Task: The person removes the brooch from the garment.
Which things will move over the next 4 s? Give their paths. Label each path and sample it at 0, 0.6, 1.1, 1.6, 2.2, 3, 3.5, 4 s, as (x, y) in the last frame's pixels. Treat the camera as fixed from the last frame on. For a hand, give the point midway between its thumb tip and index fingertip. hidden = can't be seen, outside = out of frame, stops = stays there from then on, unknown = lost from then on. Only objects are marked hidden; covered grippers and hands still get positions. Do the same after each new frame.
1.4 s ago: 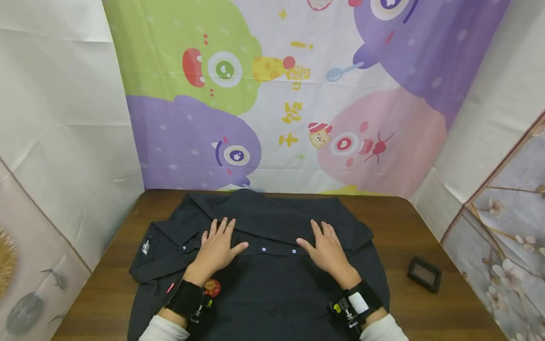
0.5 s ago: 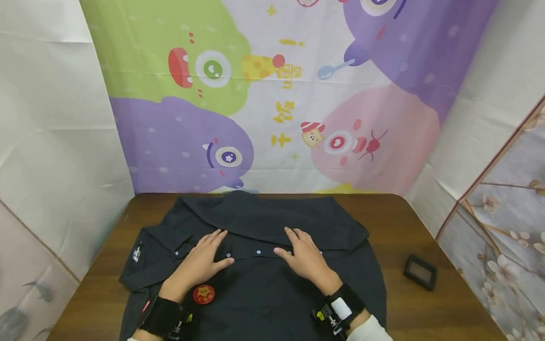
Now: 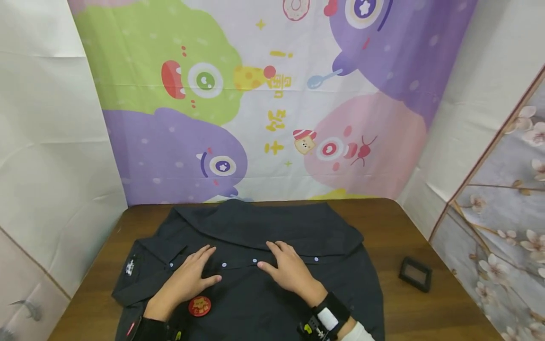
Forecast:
left hand: (219, 258) (215, 270) (210, 276) (207, 279) (202, 282) (199, 291) (200, 297) (198, 301)
right hand: (261, 248) (246, 259) (236, 268) (224, 278) (216, 289) (211, 293) (207, 295) (204, 299)

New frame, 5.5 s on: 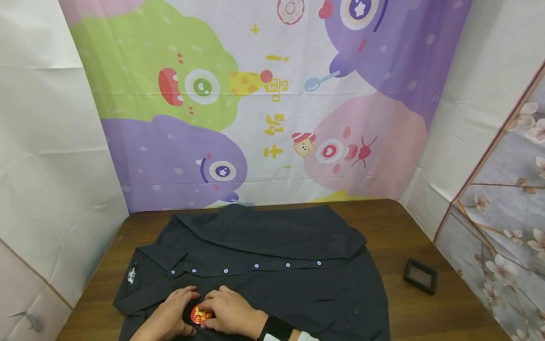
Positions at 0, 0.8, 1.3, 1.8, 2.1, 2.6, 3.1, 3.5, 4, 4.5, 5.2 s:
round red and gold brooch: (202, 314) (202, 314) (203, 314) (203, 311) (204, 310) (205, 309) (205, 309) (206, 308) (208, 307) (210, 302) (213, 296)
right hand: (201, 311) (201, 311) (201, 310) (201, 309) (202, 308) (202, 306) (203, 305) (204, 305) (206, 304) (207, 300) (210, 295)

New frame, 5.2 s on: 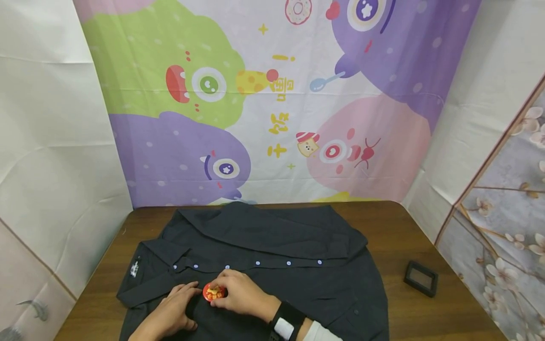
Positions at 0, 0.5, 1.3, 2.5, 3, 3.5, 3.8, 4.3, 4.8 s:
left hand: (202, 304) (201, 304) (205, 300) (210, 281) (211, 281) (211, 280) (212, 278) stops

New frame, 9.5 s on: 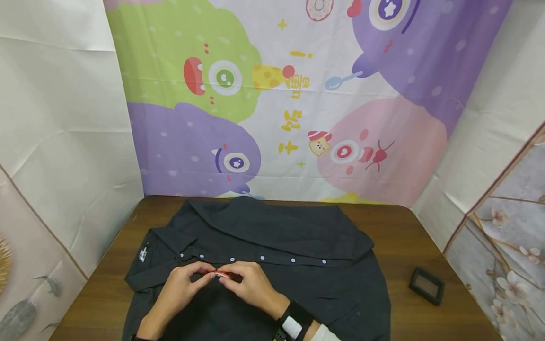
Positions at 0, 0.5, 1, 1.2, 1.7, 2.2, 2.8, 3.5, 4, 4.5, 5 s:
round red and gold brooch: (223, 275) (223, 275) (222, 276) (224, 277) (226, 277) (227, 277) (228, 277) (230, 276) (237, 271) (246, 264) (257, 259)
right hand: (219, 270) (219, 271) (219, 272) (219, 274) (220, 275) (221, 275) (223, 277) (225, 275) (231, 270) (240, 262) (249, 257)

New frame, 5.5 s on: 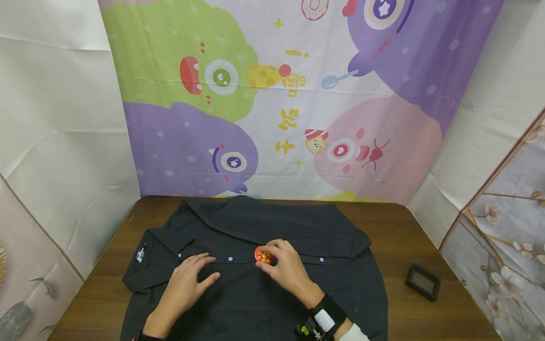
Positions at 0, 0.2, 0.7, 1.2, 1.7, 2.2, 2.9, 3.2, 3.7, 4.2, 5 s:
round red and gold brooch: (264, 255) (267, 254) (273, 254) (280, 253) (284, 253) (288, 252) (294, 250) (297, 247) (303, 244) (308, 245) (322, 242)
left hand: (218, 262) (217, 262) (217, 262) (217, 262) (216, 267) (215, 279) (214, 284) stops
right hand: (255, 254) (259, 252) (265, 252) (271, 251) (276, 251) (278, 250) (285, 248) (288, 245) (294, 242) (299, 243) (312, 239)

